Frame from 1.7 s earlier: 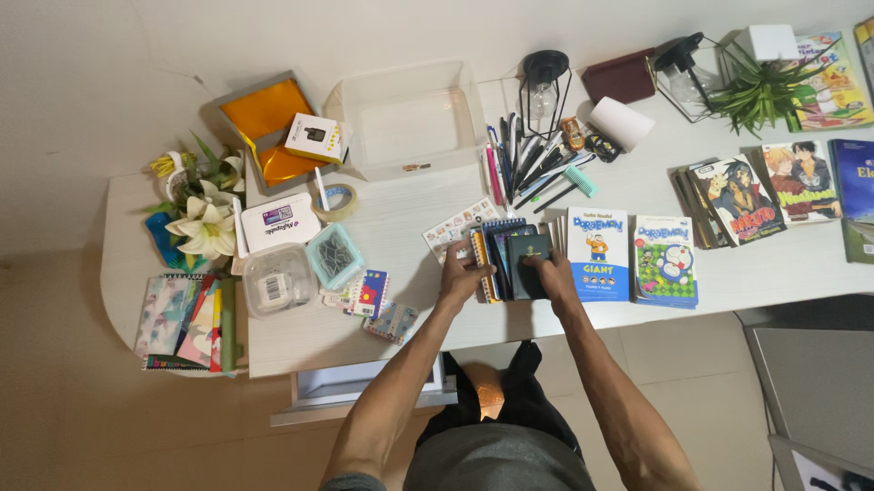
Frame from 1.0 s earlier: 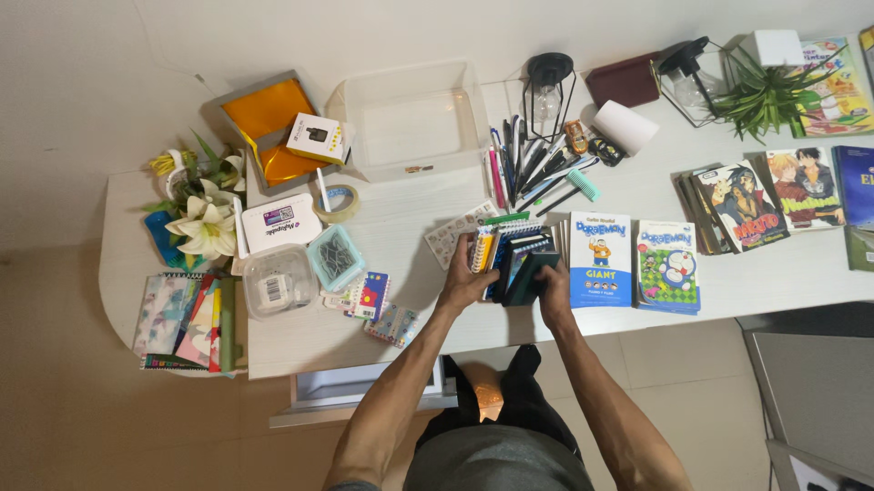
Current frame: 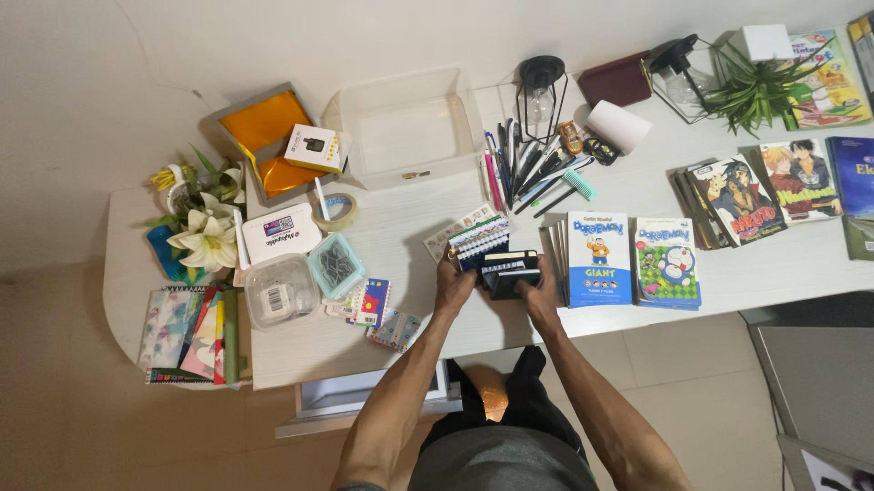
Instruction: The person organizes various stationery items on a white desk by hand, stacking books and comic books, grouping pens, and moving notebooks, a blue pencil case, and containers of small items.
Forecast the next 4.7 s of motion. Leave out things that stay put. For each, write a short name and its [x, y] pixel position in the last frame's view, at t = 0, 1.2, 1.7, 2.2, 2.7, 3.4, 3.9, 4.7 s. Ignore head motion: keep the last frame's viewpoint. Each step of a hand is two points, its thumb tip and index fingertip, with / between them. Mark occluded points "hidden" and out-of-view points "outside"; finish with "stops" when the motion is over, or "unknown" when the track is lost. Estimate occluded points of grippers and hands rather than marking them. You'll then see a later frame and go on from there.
stack of spiral notebooks with blue patterned cover: [479, 245] [464, 264] [561, 205] [632, 178] [616, 180] [622, 175] [618, 182] [586, 187]
stack of notebooks with dark green cover: [512, 274] [516, 276] [661, 196] [686, 165] [664, 167] [661, 173] [655, 177] [631, 182]
left hand: [473, 268]/[473, 243] [456, 269]/[462, 259] [546, 195]/[554, 197] [623, 167]/[628, 171] [612, 178]/[587, 150] [621, 182]/[599, 167] [617, 191]/[595, 179] [551, 254]/[533, 228]
right hand: [517, 287]/[523, 257] [538, 266]/[520, 267] [678, 190]/[672, 191] [707, 161]/[704, 160] [684, 169]/[703, 145] [675, 173]/[696, 154] [670, 176]/[687, 158] [584, 211]/[595, 185]

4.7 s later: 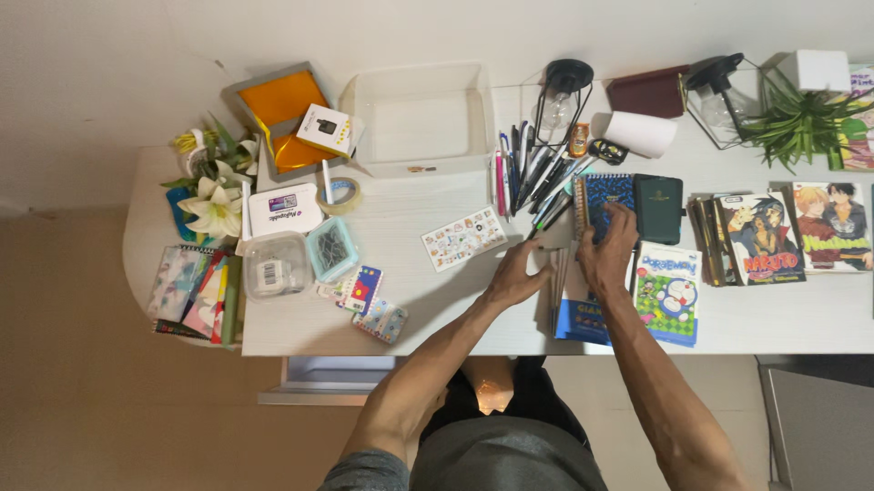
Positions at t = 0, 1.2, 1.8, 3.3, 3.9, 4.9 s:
bunch of small colorful spiral notepads: [367, 301] [381, 293] [377, 289] [414, 278] [428, 273] [432, 265]
left hand: [552, 270]/[538, 240] [361, 297]/[339, 284] [348, 284]/[324, 276] [389, 308]/[370, 253] [400, 295]/[397, 259] [410, 283]/[404, 260]
right hand: [591, 230]/[606, 205] [446, 287]/[453, 256] [364, 338]/[377, 293] [402, 303]/[392, 267] [423, 299]/[438, 246] [429, 293]/[427, 249]

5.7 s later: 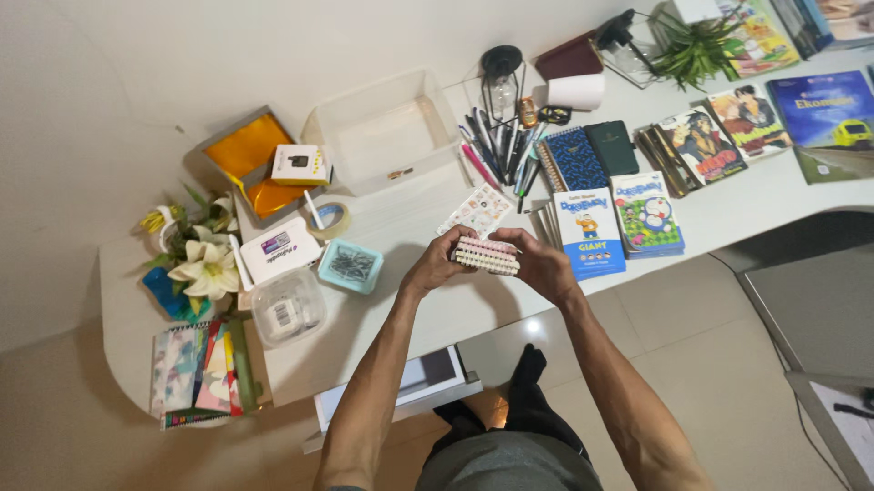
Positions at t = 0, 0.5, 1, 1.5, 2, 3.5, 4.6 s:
bunch of small colorful spiral notepads: [486, 255] [592, 242] [649, 218] [643, 175] [671, 130] [645, 121] [640, 115]
left hand: [477, 268]/[478, 243] [587, 240]/[607, 216] [653, 198]/[652, 183] [657, 153]/[643, 130] [652, 128]/[635, 106] [622, 121]/[615, 117] [495, 205]/[493, 199]
right hand: [528, 241]/[501, 235] [633, 234]/[607, 238] [685, 208]/[668, 200] [685, 176]/[680, 169] [702, 129]/[718, 124] [679, 103]/[683, 99] [581, 141]/[581, 124]

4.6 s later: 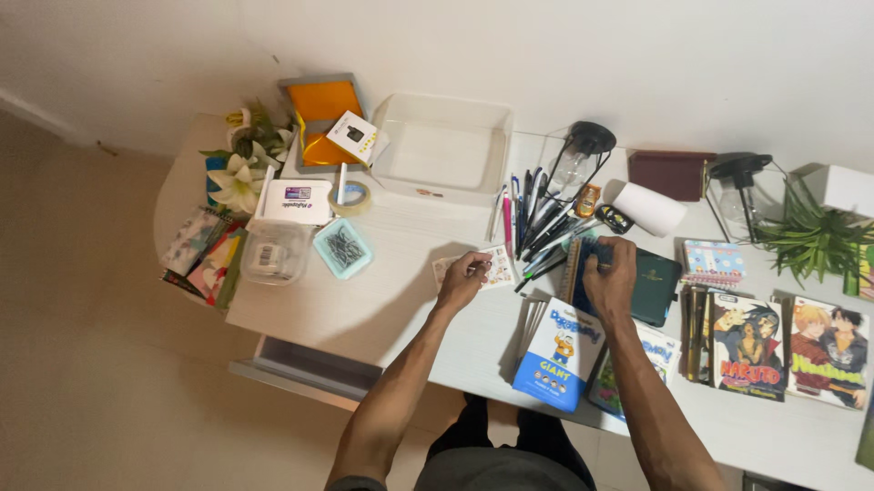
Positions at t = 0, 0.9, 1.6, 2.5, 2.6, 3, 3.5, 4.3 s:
clear plastic container with barcode label: [276, 254] [276, 254] [276, 254] [276, 254] [276, 254] [268, 246] [292, 250] [361, 265]
teal box of paper clips: [343, 248] [343, 248] [343, 248] [343, 248] [343, 248] [337, 240] [355, 243] [428, 275]
left hand: [486, 266]/[490, 259] [456, 345]/[449, 324] [370, 370]/[366, 353] [276, 331]/[271, 309] [270, 321]/[262, 295] [265, 270]/[250, 247] [282, 268]/[265, 242] [353, 280]/[353, 254]
right hand: [593, 257]/[603, 241] [503, 357]/[513, 322] [411, 379]/[417, 342] [349, 338]/[371, 303] [345, 328]/[367, 292] [322, 281]/[328, 243] [338, 272]/[353, 248] [400, 290]/[439, 287]

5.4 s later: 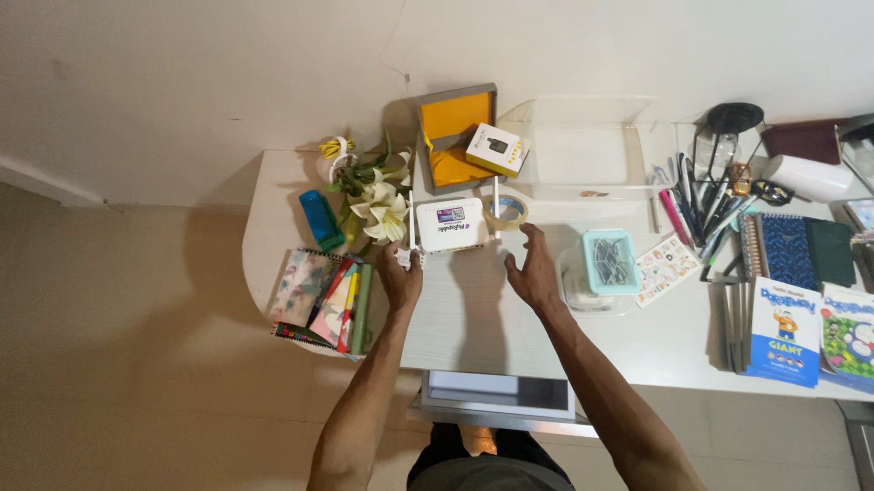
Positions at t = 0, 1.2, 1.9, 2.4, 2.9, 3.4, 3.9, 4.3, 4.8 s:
white router with antennas: [452, 224] [481, 260] [495, 264] stops
roll of tape: [507, 211] [538, 253] [507, 226] [509, 257] [521, 266] stops
small sunflower spiral notepad: [407, 258] [415, 253] [411, 258] [472, 241] [633, 251] [829, 339] outside outside outside
left hand: [416, 253]/[398, 242] [413, 268]/[392, 251] [397, 268]/[400, 255] [456, 253]/[458, 234] [609, 279]/[620, 246] [785, 368]/[805, 305] outside outside outside
right hand: [508, 258]/[525, 226] [530, 269]/[536, 259] [502, 254]/[505, 241] [520, 270]/[528, 256] [608, 267]/[628, 252] [823, 352]/[819, 330] outside outside outside

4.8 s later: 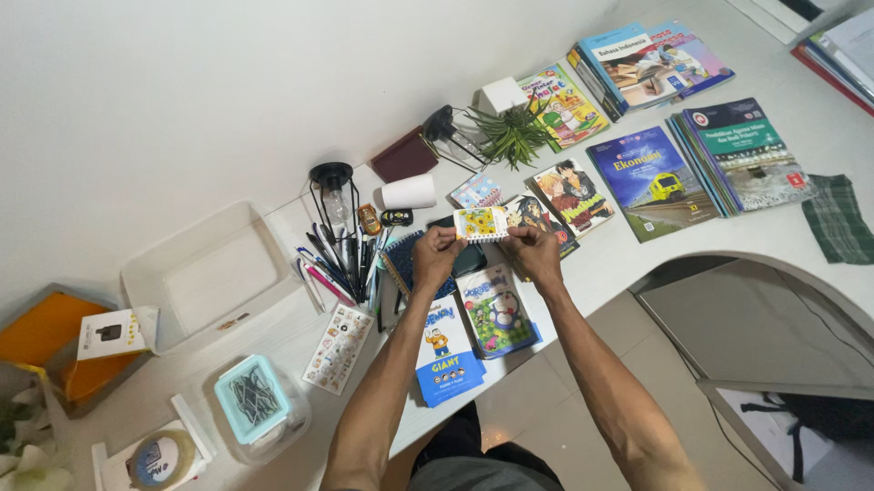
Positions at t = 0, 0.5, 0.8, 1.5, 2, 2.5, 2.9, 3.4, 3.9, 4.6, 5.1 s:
small sunflower spiral notepad: [481, 224] [481, 192] [474, 193] [471, 196] [476, 192] [458, 200] [458, 200] [458, 200] [458, 200] hidden hidden
left hand: [465, 242]/[457, 232] [471, 205]/[463, 196] [469, 198]/[460, 199] [471, 207]/[465, 205] [459, 229]/[445, 222] [434, 272]/[420, 261] [403, 338]/[386, 327] [360, 417]/[344, 406] outside outside outside
right hand: [508, 238]/[510, 232] [511, 195]/[511, 192] [506, 184]/[504, 182] [506, 186]/[503, 177] [499, 202]/[497, 190] [473, 255]/[469, 242] [438, 325]/[430, 304] [395, 395]/[384, 369] outside/[258, 476] outside [118, 452]/[95, 422]

